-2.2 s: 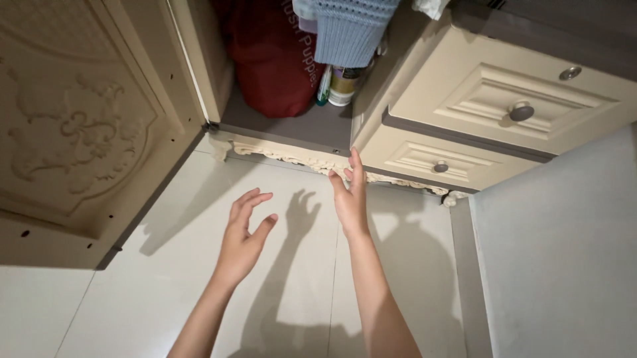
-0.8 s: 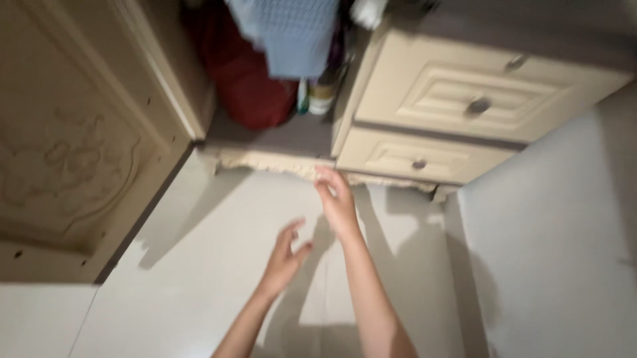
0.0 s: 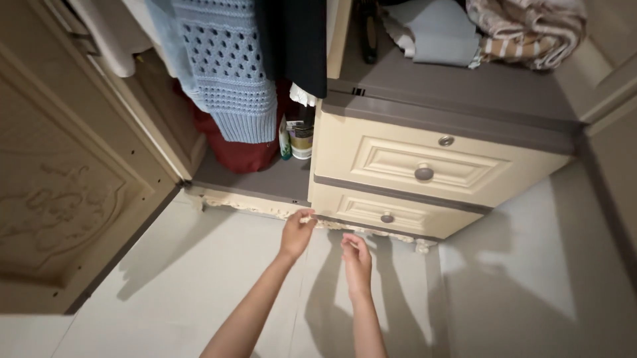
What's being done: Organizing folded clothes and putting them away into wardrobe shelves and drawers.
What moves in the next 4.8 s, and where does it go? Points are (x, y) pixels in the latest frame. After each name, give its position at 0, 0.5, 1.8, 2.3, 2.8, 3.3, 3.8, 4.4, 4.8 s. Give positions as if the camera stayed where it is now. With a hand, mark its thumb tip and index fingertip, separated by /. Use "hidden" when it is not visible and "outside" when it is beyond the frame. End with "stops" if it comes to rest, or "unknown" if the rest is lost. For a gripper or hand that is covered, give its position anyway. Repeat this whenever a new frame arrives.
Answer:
small medicine box with QR label: (296, 127) (296, 127) (296, 226) (319, 321) outside (270, 356) outside (337, 320) (355, 318)
left hand: (313, 218)/(312, 212) (308, 147)/(300, 134) (289, 237)/(295, 199) (323, 282)/(360, 285) outside/(360, 308) (300, 317)/(365, 312) (318, 308)/(370, 306) (307, 252)/(359, 278) (328, 277)/(351, 266)
right hand: (349, 240)/(346, 235) (333, 188)/(356, 165) (335, 229)/(349, 203) (374, 291)/(371, 274) outside/(326, 335) outside/(333, 332) outside/(329, 337) (373, 334)/(390, 328) (402, 326)/(418, 319)

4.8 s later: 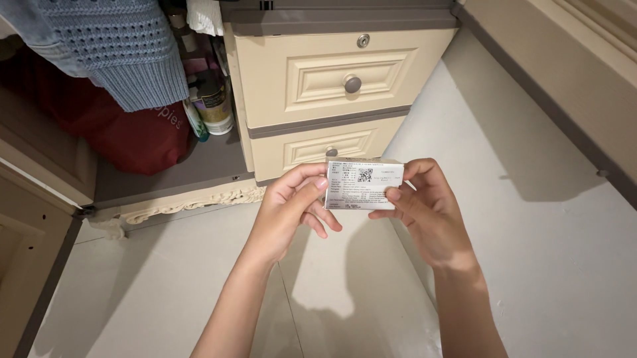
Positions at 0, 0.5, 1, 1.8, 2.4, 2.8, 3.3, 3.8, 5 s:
small medicine box with QR label: (364, 185) (368, 184) (363, 187) (357, 192) (343, 190) (350, 186) (352, 169) (332, 165) (337, 178)
left hand: (321, 180)/(334, 169) (330, 201)/(339, 166) (334, 202)/(337, 166) (344, 213)/(349, 172) (320, 203)/(330, 173) (325, 200)/(342, 170) (341, 201)/(343, 169) (339, 188)/(326, 168) (322, 183)/(325, 178)
right hand: (395, 188)/(404, 177) (395, 184)/(405, 172) (384, 189)/(382, 163) (379, 188)/(376, 166) (367, 187)/(362, 165) (368, 179)/(358, 156) (375, 169)/(363, 153) (346, 185)/(351, 156) (362, 178)/(357, 172)

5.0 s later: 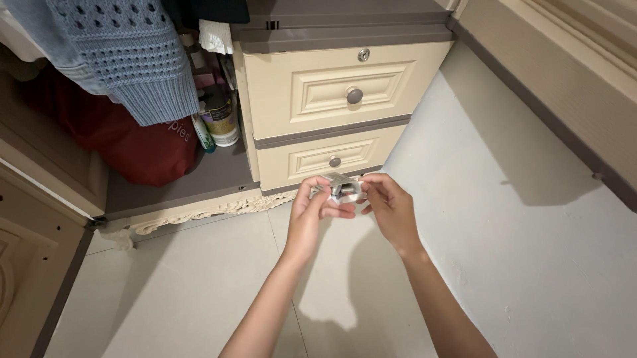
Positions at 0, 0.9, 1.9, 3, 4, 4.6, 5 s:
small medicine box with QR label: (341, 187) (321, 185) (287, 181) (293, 181) (317, 176) stops
left hand: (327, 192)/(330, 187) (300, 184)/(312, 172) (271, 178)/(299, 167) (276, 178)/(285, 162) (309, 169)/(318, 162) (300, 166)/(324, 172) (291, 165)/(325, 169)
right hand: (366, 186)/(361, 181) (348, 201)/(336, 192) (310, 227)/(304, 211) (345, 208)/(344, 202) (343, 203)/(343, 188) (345, 215)/(345, 204) (337, 215)/(337, 201)

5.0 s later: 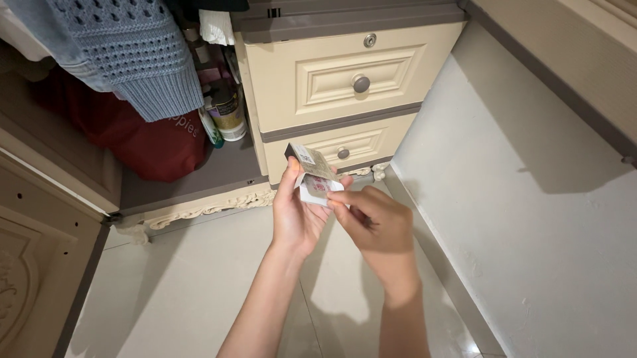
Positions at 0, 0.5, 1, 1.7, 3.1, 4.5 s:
small medicine box with QR label: (314, 172) (315, 174) (304, 168) (299, 183) (302, 183) (288, 182)
small silver blister strip of white pills: hidden (375, 216) (357, 225) (337, 237) hidden hidden
left hand: (289, 159)/(323, 162) (285, 160)/(322, 160) (286, 165)/(295, 133) (302, 167)/(288, 139) (300, 166)/(294, 153) (254, 163)/(287, 153)
right hand: (333, 207)/(333, 194) (339, 203)/(344, 193) (328, 212)/(330, 190) (318, 219)/(324, 200) (316, 213)/(319, 193) (333, 208)/(336, 208)

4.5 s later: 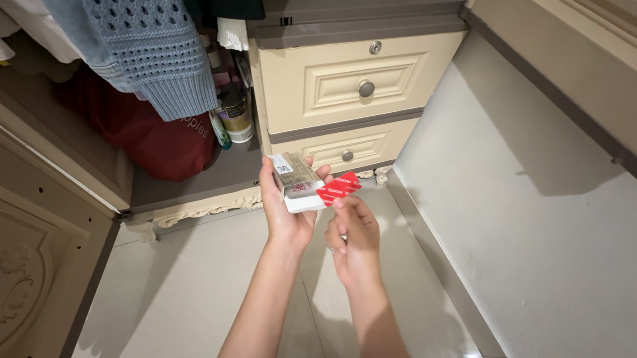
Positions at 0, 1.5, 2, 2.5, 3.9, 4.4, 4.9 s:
small medicine box with QR label: (296, 180) (323, 189) (322, 187) (329, 189) (309, 197) (325, 203) (329, 208)
red-backed pill strip: (338, 188) (344, 190) (340, 196) (334, 203) (309, 194) (324, 206) hidden
small silver blister strip of white pills: hidden (376, 213) (377, 222) hidden hidden (359, 207) (352, 203)
left hand: (264, 161)/(294, 153) (297, 167)/(328, 171) (291, 168)/(326, 169) (295, 168)/(329, 169) (277, 181)/(296, 180) (304, 185)/(329, 191) (316, 187)/(332, 188)
right hand: (339, 205)/(341, 206) (348, 201)/(352, 197) (351, 205)/(355, 200) (352, 209)/(355, 201) unknown

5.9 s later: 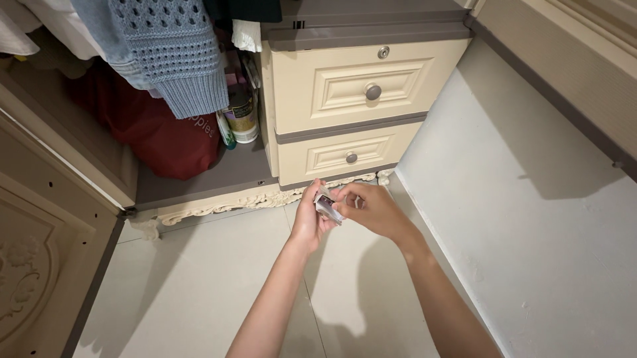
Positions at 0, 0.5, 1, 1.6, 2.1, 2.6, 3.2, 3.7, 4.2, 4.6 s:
small medicine box with QR label: (327, 204) (326, 203) (315, 197) (317, 196) (294, 181) (298, 178) (298, 181) (309, 184) (313, 183) (315, 184)
blister pack of pink and black capsules: hidden hidden hidden hidden (312, 199) (358, 154) (336, 164) (308, 192) (317, 194) (320, 194)
left hand: (315, 181)/(326, 184) (313, 179)/(324, 181) (299, 177)/(312, 175) (299, 172)/(309, 173) (271, 163)/(285, 160) (277, 164)/(288, 146) (271, 166)/(295, 159) (285, 170)/(310, 169) (295, 169)/(300, 167) (298, 172)/(302, 170)
right hand: (336, 207)/(338, 205) (334, 208)/(339, 207) (326, 207)/(332, 203) (330, 200)/(340, 204) (329, 207)/(337, 207) (369, 175)/(367, 182) (360, 178)/(347, 182) (327, 197)/(326, 187) (333, 198)/(334, 189) (335, 199)/(335, 191)

